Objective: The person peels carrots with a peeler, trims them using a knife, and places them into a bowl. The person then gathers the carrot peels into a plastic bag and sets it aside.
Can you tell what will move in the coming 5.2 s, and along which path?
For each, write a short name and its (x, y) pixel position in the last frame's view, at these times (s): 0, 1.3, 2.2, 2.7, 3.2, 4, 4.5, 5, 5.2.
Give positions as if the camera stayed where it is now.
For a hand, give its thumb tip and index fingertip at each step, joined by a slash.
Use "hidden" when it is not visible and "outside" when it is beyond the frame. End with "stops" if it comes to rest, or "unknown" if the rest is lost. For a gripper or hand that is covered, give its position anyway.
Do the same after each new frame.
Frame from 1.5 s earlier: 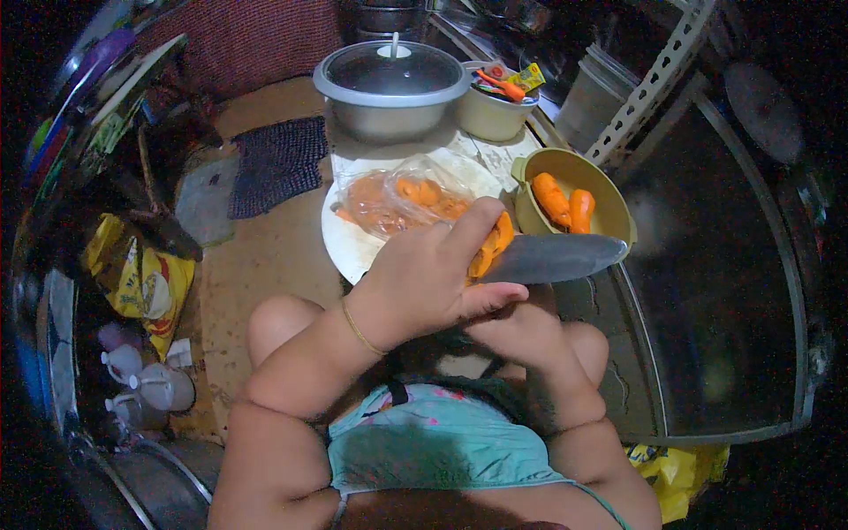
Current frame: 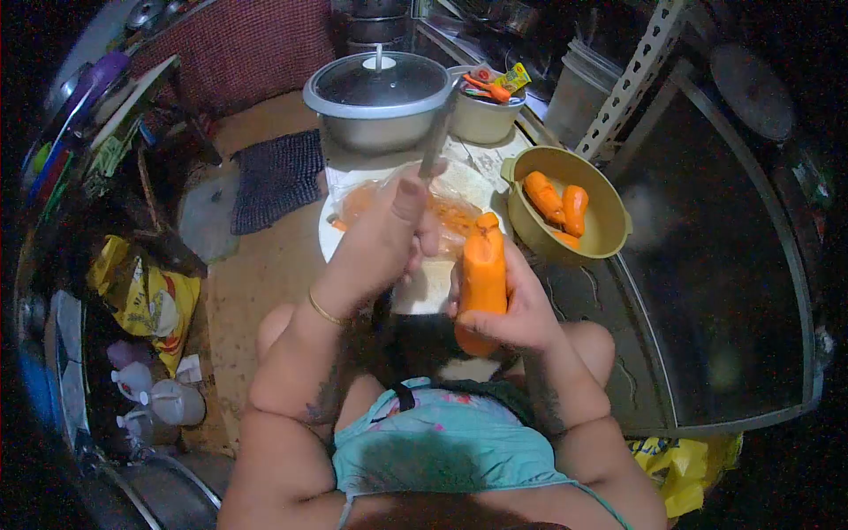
large kitchen knife with black handle: (431, 154) (492, 210) (436, 158) (485, 221) (524, 222) (544, 226) (468, 224) (422, 222) (421, 229)
large peeled carrot: (482, 282) (485, 282) (560, 195) (540, 184) stops
clear plastic bag of carrot peels: (421, 212) (421, 212) (421, 212) (421, 212) (421, 212) (233, 228) (108, 285) hidden hidden
left hand: (415, 171)/(440, 173) (473, 233)/(468, 182) (420, 173)/(423, 160) (454, 193)/(459, 176) (405, 182)/(420, 156) (237, 154)/(244, 163) (83, 267)/(89, 269) (122, 269)/(113, 266) (177, 302)/(176, 303)
right hand: (458, 322)/(462, 243) (462, 305)/(461, 244) (567, 184)/(582, 153) (516, 214)/(506, 206) (574, 204)/(568, 192) (596, 222)/(608, 200) (527, 187)/(527, 185) (472, 174)/(475, 169) (473, 182)/(468, 173)

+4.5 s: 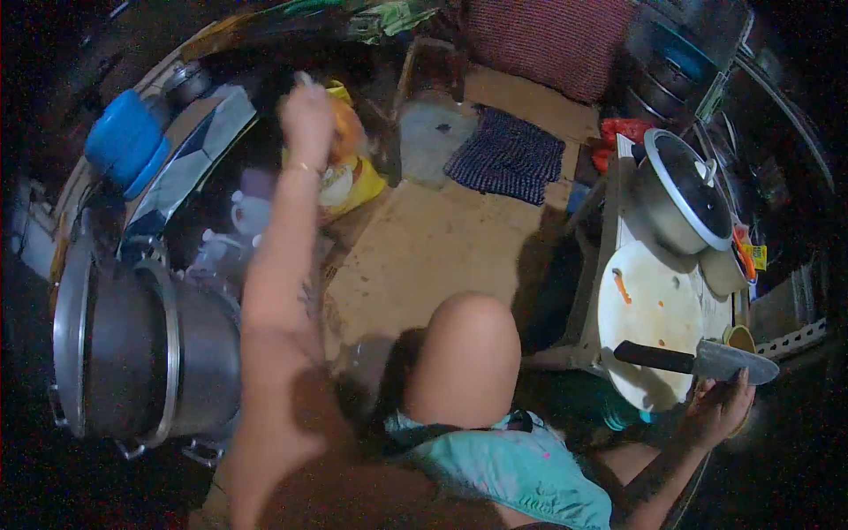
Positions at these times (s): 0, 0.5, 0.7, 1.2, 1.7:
large kitchen knife with black handle: (697, 362) (684, 342) (682, 346) (705, 384) (713, 401)
left hand: (319, 88)/(320, 95) (340, 122)/(331, 112) (378, 196)/(375, 195) (412, 386)/(407, 385) (404, 369)/(397, 369)
right hand: (744, 371)/(741, 367) (738, 346)/(736, 340) (735, 352)/(733, 340) (745, 397)/(746, 384) (747, 416)/(750, 398)

